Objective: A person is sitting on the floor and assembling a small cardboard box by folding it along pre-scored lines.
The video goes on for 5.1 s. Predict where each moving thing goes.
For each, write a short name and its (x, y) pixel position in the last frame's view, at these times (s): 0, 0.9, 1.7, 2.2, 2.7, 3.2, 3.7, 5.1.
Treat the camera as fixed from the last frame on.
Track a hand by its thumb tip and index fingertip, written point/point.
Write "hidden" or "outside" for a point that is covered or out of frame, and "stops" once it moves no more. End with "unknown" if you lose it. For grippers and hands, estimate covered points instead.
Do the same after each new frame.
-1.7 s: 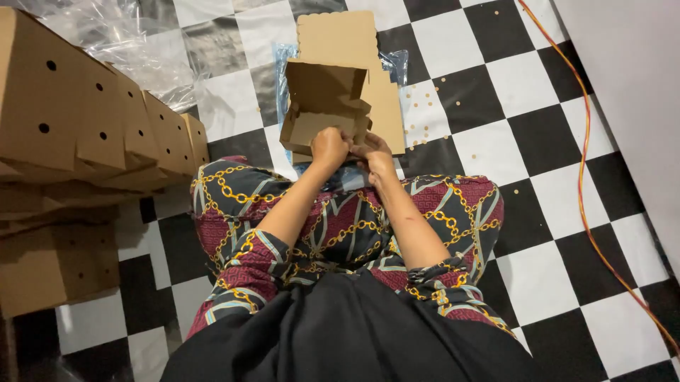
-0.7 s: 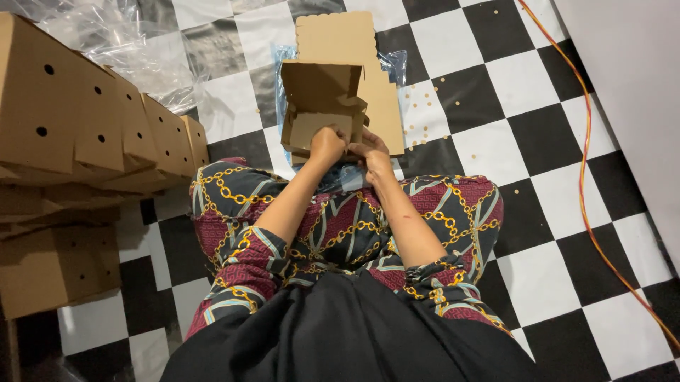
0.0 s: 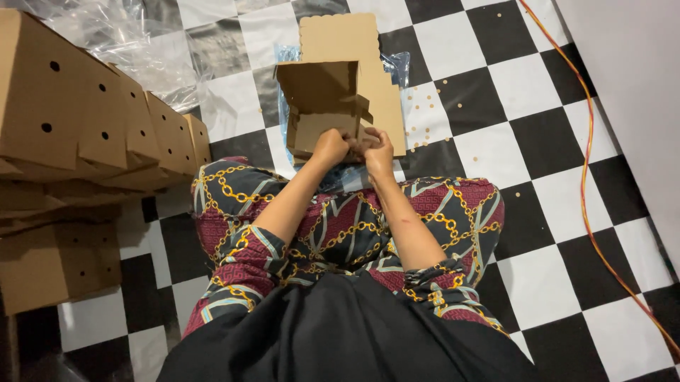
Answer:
folded brown cardboard box: (322, 110) (326, 109) (329, 112) (334, 108) (346, 106) (325, 106) (316, 115) (318, 121)
left hand: (355, 142)/(351, 141) (349, 142)/(352, 138) (351, 152)/(355, 148) (344, 152)/(347, 155) (336, 168)/(337, 170) (358, 137)/(351, 137) (353, 145)/(340, 141) (356, 142)/(345, 144)
right hand: (354, 141)/(367, 129) (358, 148)/(372, 131) (362, 146)/(366, 125) (369, 142)/(373, 120) (376, 135)/(373, 141) (356, 147)/(360, 141) (352, 144)/(367, 133) (353, 142)/(367, 131)

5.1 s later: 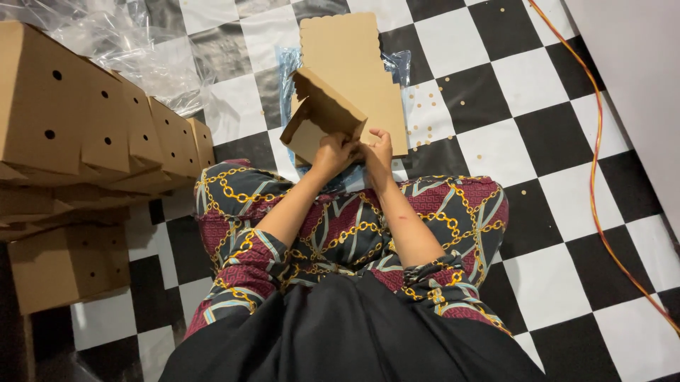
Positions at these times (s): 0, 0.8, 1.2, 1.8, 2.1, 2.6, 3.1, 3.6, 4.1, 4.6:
folded brown cardboard box: (321, 121) (317, 123) (319, 119) (321, 122) (327, 119) (328, 129) (331, 126) (324, 120) (321, 116) (309, 111)
left hand: (360, 141)/(348, 143) (357, 137)/(345, 138) (356, 141)/(351, 138) (357, 139)/(344, 141) (359, 144)/(356, 141) (364, 147)/(356, 142) (358, 148)/(351, 148) (355, 148)/(352, 150) (364, 138)/(355, 124) (350, 122)/(343, 122)
right hand: (356, 142)/(370, 130) (357, 138)/(368, 133) (354, 140)/(370, 132) (355, 142)/(368, 134) (364, 146)/(377, 129) (365, 140)/(376, 129) (360, 144)/(365, 141) (363, 144)/(362, 147) (360, 132)/(365, 111) (366, 136)/(359, 118)

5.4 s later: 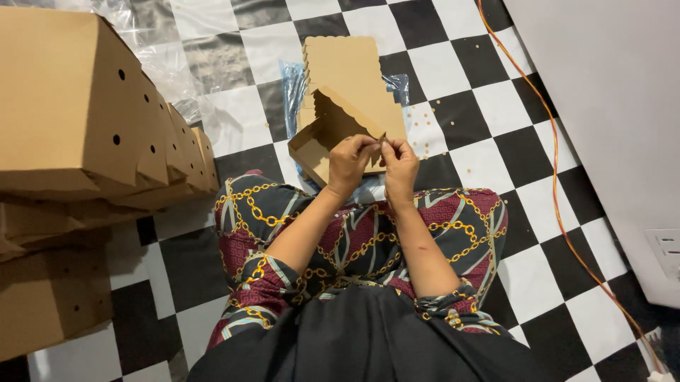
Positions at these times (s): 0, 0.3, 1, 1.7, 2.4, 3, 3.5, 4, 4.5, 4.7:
folded brown cardboard box: (331, 133) (330, 130) (332, 135) (343, 135) (369, 150) (347, 131) (332, 111) (337, 115) (335, 121) (336, 122)
left hand: (381, 145)/(375, 145) (376, 142)/(374, 143) (384, 143)/(381, 141) (372, 137)/(378, 144) (342, 130)/(343, 140) (354, 132)/(344, 137) (378, 148)/(373, 147) (367, 152)/(363, 153) (367, 150)/(367, 148) (370, 152)/(368, 145)
right hand: (382, 141)/(383, 145) (380, 143)/(381, 145) (376, 152)/(380, 147) (382, 145)/(395, 145) (410, 142)/(417, 137) (369, 148)/(369, 146) (385, 141)/(394, 130) (378, 152)/(385, 139) (372, 154)/(378, 142) (374, 152)/(378, 143)

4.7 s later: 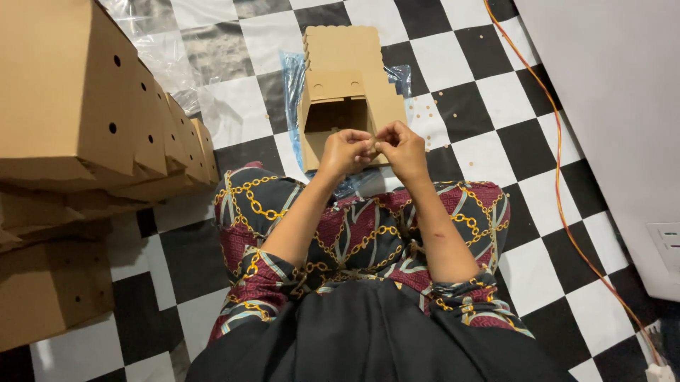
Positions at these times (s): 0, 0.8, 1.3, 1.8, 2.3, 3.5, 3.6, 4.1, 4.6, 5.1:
folded brown cardboard box: (337, 114) (338, 108) (337, 110) (335, 111) (345, 121) (383, 118) (380, 121) (383, 131) (394, 133) (362, 110)
left hand: (371, 144)/(370, 138) (369, 140)/(358, 125) (370, 140)/(358, 125) (375, 139)/(372, 123) (375, 147)/(368, 121) (376, 139)/(371, 129) (376, 134)/(369, 110) (361, 137)/(349, 122) (393, 163)/(385, 157) (376, 134)/(365, 127)
right hand: (376, 144)/(379, 136) (380, 135)/(393, 126) (376, 136)/(381, 131) (382, 133)/(380, 126) (376, 141)/(370, 138) (378, 130)/(379, 133) (382, 127)/(381, 130) (427, 104)/(422, 109) (428, 76)/(424, 82) (385, 144)/(387, 134)

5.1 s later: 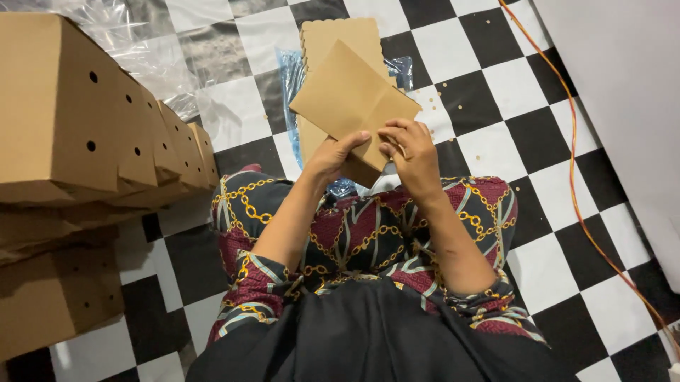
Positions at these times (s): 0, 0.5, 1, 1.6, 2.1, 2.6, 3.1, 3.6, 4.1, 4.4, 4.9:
folded brown cardboard box: (355, 108) (356, 121) (360, 122) (344, 113) (342, 110) (363, 119) (377, 103) (374, 99) (371, 104) (378, 95) (399, 159)
left hand: (371, 133)/(361, 125) (374, 146)/(364, 140) (382, 151)/(375, 139) (348, 165)/(359, 137) (350, 161)/(360, 134) (361, 171)/(367, 147) (340, 120)/(336, 123) (339, 114)/(330, 105) (341, 101)/(340, 93) (358, 102)/(334, 84) (371, 210)/(336, 148)
right hand: (378, 143)/(379, 133) (376, 153)/(386, 148) (409, 133)/(418, 110) (393, 135)/(403, 121) (390, 138)/(394, 135) (438, 124)/(444, 106) (416, 127)/(423, 120) (406, 113)/(409, 108) (408, 94)/(398, 92) (411, 98)/(417, 82) (468, 189)/(462, 128)

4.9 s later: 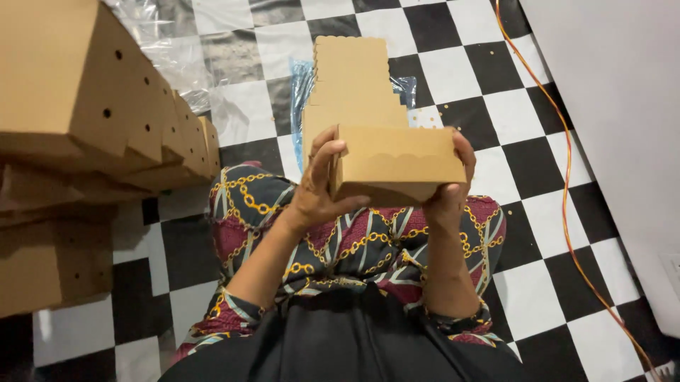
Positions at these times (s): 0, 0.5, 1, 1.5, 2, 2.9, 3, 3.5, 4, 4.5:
folded brown cardboard box: (398, 164) (352, 178) (207, 239) (20, 261) (69, 242) stops
left hand: (367, 207)/(340, 144) (292, 182)/(291, 148) (154, 282)/(160, 261) outside (85, 270)/(74, 263) (412, 159)/(418, 159) (417, 159)/(424, 157) (343, 143)/(336, 144) (347, 164)/(344, 147) (348, 166)/(354, 143)
right hand: (459, 193)/(459, 138) (394, 185)/(408, 144) (230, 247)/(214, 225) (267, 226)/(253, 216) (400, 169)/(394, 161) (411, 148)/(419, 139) (406, 144)/(416, 136) (410, 155)/(418, 147) (386, 168)/(383, 148) (384, 159)/(379, 145)

